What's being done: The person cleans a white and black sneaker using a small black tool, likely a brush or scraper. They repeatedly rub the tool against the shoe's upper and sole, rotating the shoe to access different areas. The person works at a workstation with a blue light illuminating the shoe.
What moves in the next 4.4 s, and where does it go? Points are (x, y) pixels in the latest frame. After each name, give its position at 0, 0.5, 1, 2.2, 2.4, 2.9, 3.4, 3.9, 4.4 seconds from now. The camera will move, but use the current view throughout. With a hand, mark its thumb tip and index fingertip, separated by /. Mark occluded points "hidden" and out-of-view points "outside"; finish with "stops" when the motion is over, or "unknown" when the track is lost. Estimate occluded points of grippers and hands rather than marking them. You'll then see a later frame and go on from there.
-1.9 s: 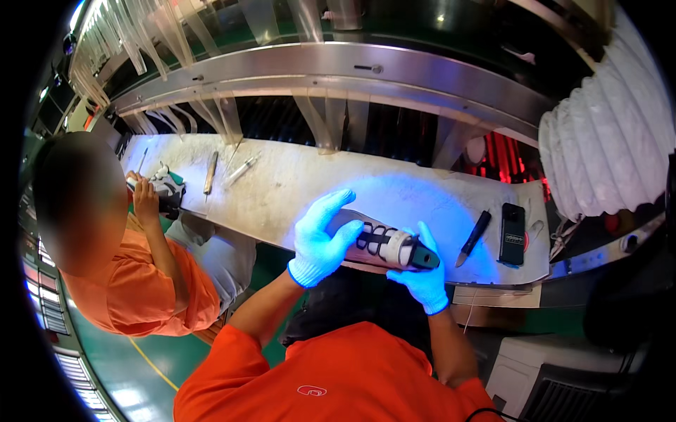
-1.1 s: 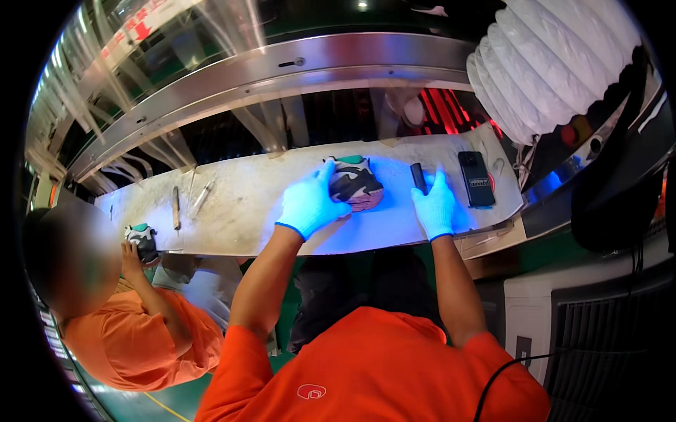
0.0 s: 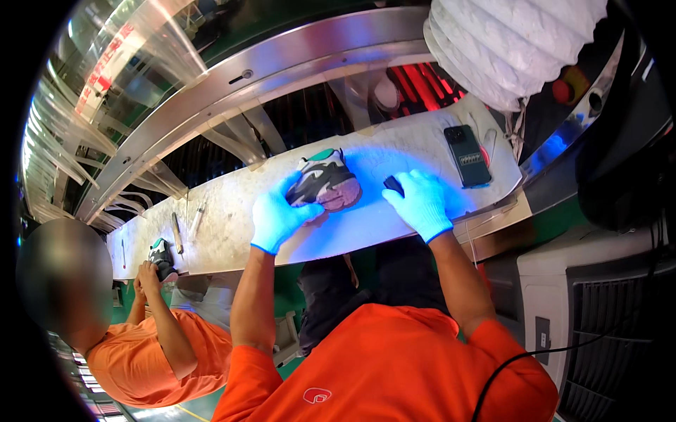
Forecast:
white and black sneaker: (322, 184) (324, 198) hidden hidden hidden hidden hidden hidden hidden
white and black sneaker upper on a green last: hidden hidden hidden hidden hidden (312, 234) (316, 242) (307, 243) (328, 224)
black and pink shoe sole: hidden hidden hidden hidden hidden hidden (361, 213) (361, 219) (369, 261)
black-handled scraper tool: (394, 187) (406, 204) stops
left hand: (317, 209)/(295, 175) (261, 216)/(249, 198) (293, 213)/(279, 203) (387, 111)/(377, 104) (380, 91)/(374, 88) (316, 266)/(339, 257) (324, 281)/(331, 267) (316, 276)/(317, 264) (341, 245)/(313, 215)
right hand: (384, 194)/(396, 176) (357, 192)/(344, 186) unknown

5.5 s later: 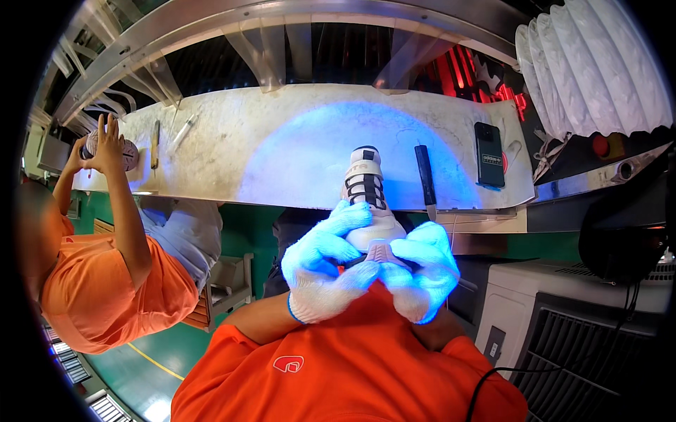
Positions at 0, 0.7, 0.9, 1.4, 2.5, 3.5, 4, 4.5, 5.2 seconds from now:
white and black sneaker upper on a green last: (369, 203) (373, 206) (373, 205) (362, 205) (357, 194) (347, 184) (342, 170) (347, 173) (334, 168)
black and pink shoe sole: (380, 253) (383, 256) (380, 255) (368, 269) (341, 245) (335, 228) (325, 206) (332, 212) (321, 204)
left hand: (380, 264)/(357, 262) (381, 264)/(358, 256) (369, 267)/(347, 234) (339, 259)/(351, 227) (327, 258)/(333, 216) (322, 235)/(310, 196) (326, 222)/(312, 179) (330, 219)/(313, 177) (320, 220)/(306, 177)
right hand: (372, 262)/(390, 248) (381, 258)/(395, 253) (375, 260)/(404, 228) (341, 263)/(374, 217) (323, 249)/(358, 209) (324, 244)/(363, 197) (314, 229)/(347, 180) (324, 237)/(355, 216) (318, 223)/(347, 190)

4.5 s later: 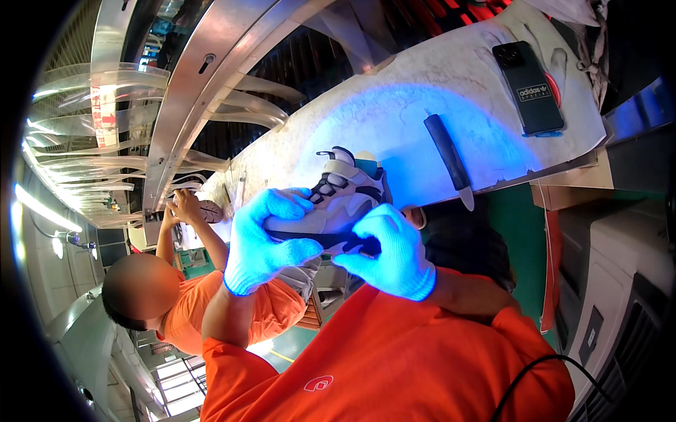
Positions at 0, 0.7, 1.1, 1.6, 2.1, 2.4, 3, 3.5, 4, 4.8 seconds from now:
white and black sneaker upper on a green last: (336, 196) (329, 193) (327, 189) (330, 184) (339, 189) (337, 188) (330, 187) (340, 183) (376, 185) (399, 200)
black and pink shoe sole: (330, 241) (324, 233) (324, 225) (320, 226) (338, 226) (334, 225) (330, 224) (331, 228) (370, 222) (417, 244)
left hand: (319, 253)/(296, 219) (323, 249)/(297, 217) (303, 228)/(298, 190) (332, 206)/(303, 205) (317, 248)/(314, 188) (307, 251)/(311, 197) (309, 218)/(307, 180) (349, 220)/(317, 194) (290, 225)/(334, 186) (425, 261)/(407, 238)
right hand: (339, 260)/(360, 235) (334, 247)/(347, 210) (324, 242)/(339, 205) (325, 238)/(338, 202) (354, 244)/(374, 215) (348, 240)/(366, 214) (340, 234)/(353, 198) (339, 236)/(350, 204) (396, 249)/(409, 205) (395, 293)/(438, 168)

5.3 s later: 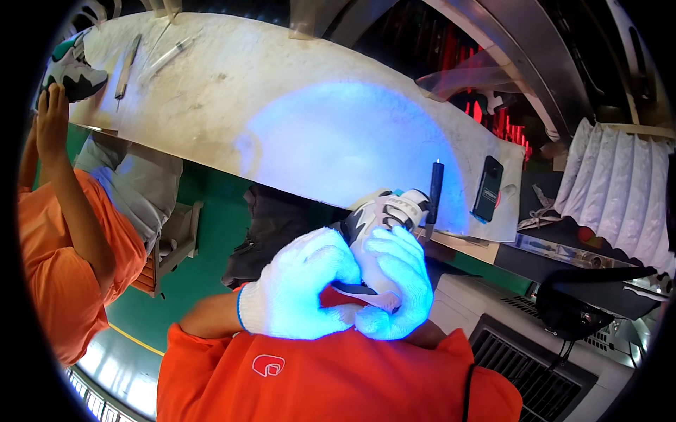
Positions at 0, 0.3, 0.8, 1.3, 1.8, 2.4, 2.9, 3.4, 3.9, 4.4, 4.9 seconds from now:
white and black sneaker upper on a green last: (378, 227) (372, 230) (394, 230) (406, 236) (407, 227) (403, 232) (400, 216) (421, 206) (394, 170) (392, 169) (387, 184)
black and pink shoe sole: (357, 289) (354, 276) (356, 233) (406, 311) (410, 303) (383, 264) (405, 278) (430, 270) (408, 239) (404, 232) (376, 217)
left hand: (359, 310)/(349, 283) (361, 315)/(358, 302) (373, 311)/(387, 303) (393, 318)/(398, 295) (398, 312)/(410, 280) (384, 285)/(387, 212) (384, 300)/(389, 274) (424, 285)/(427, 257) (396, 238)/(412, 215) (396, 239)/(413, 216) (352, 221)/(355, 190)
right hand: (349, 318)/(380, 254) (361, 324)/(386, 260) (366, 331)/(393, 280) (399, 330)/(427, 290) (414, 325)/(437, 286) (401, 301)/(431, 268) (405, 291)/(441, 256) (442, 304)/(468, 267) (394, 263)/(406, 206) (390, 237)/(404, 213) (387, 235)/(408, 195)

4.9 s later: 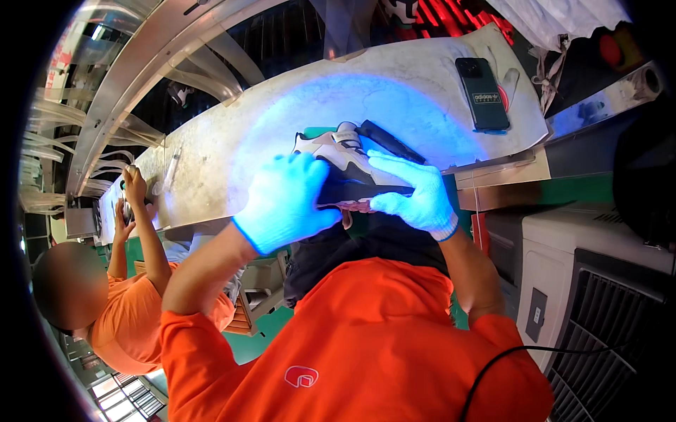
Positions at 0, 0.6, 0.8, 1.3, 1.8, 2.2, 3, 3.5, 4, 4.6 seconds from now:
white and black sneaker upper on a green last: (340, 160) (338, 145) (340, 141) (336, 136) (330, 139) (346, 157) (318, 143) (325, 158) (334, 180) (338, 186)
black and pink shoe sole: (349, 194) (363, 194) (367, 194) (368, 187) (375, 197) (345, 192) (356, 142) (364, 155) (384, 167) (379, 181)
left hand: (328, 209)/(314, 181) (349, 210)/(338, 188) (353, 207)/(342, 187) (361, 202)/(351, 169) (368, 199)/(364, 167) (293, 168)/(291, 138) (318, 184)/(309, 119) (339, 198)/(314, 134) (334, 217)/(314, 146) (332, 209)/(322, 158)
right hand: (370, 206)/(374, 157) (365, 212)/(367, 154) (365, 207)/(371, 158) (367, 207)/(372, 158) (367, 182)/(371, 171) (396, 150)/(401, 143) (388, 136)/(372, 83) (405, 215)/(373, 80) (388, 227)/(378, 117) (354, 263)/(368, 132)

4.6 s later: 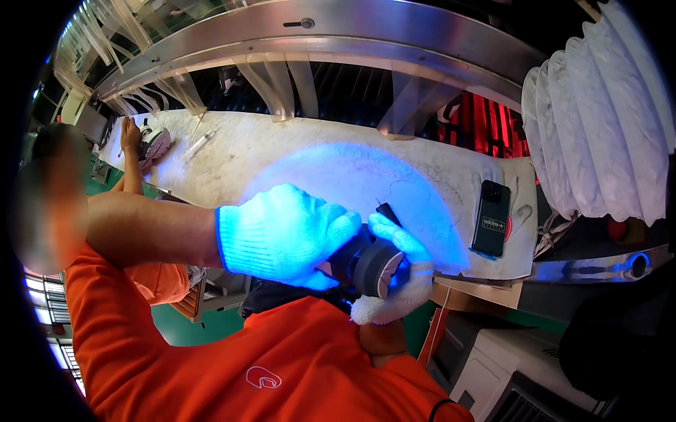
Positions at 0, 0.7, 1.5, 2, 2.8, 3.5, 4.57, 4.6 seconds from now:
white and black sneaker upper on a green last: (343, 258) (389, 264) (357, 277) (353, 291) (279, 207) (267, 201) (260, 196) (260, 196)
black and pink shoe sole: (377, 269) (418, 264) (391, 309) (370, 313) (281, 239) (268, 232) (257, 233) (257, 234)
black-handled scraper tool: (389, 215) (389, 215) (389, 215) (389, 215) (398, 222) (313, 191) (293, 199) (295, 200)
left hand: (329, 271)/(341, 229) (364, 278)/(370, 241) (359, 333)/(363, 298) (346, 319)/(373, 280) (260, 260)/(257, 188) (262, 253)/(251, 180) (267, 252)/(252, 184) (267, 252)/(252, 185)
right hand: (330, 323)/(386, 227) (432, 290)/(441, 210) (415, 321)/(436, 244) (370, 325)/(402, 276) (392, 227)/(424, 202) (355, 141)/(331, 158) (346, 158)/(311, 175) (347, 158)/(312, 175)

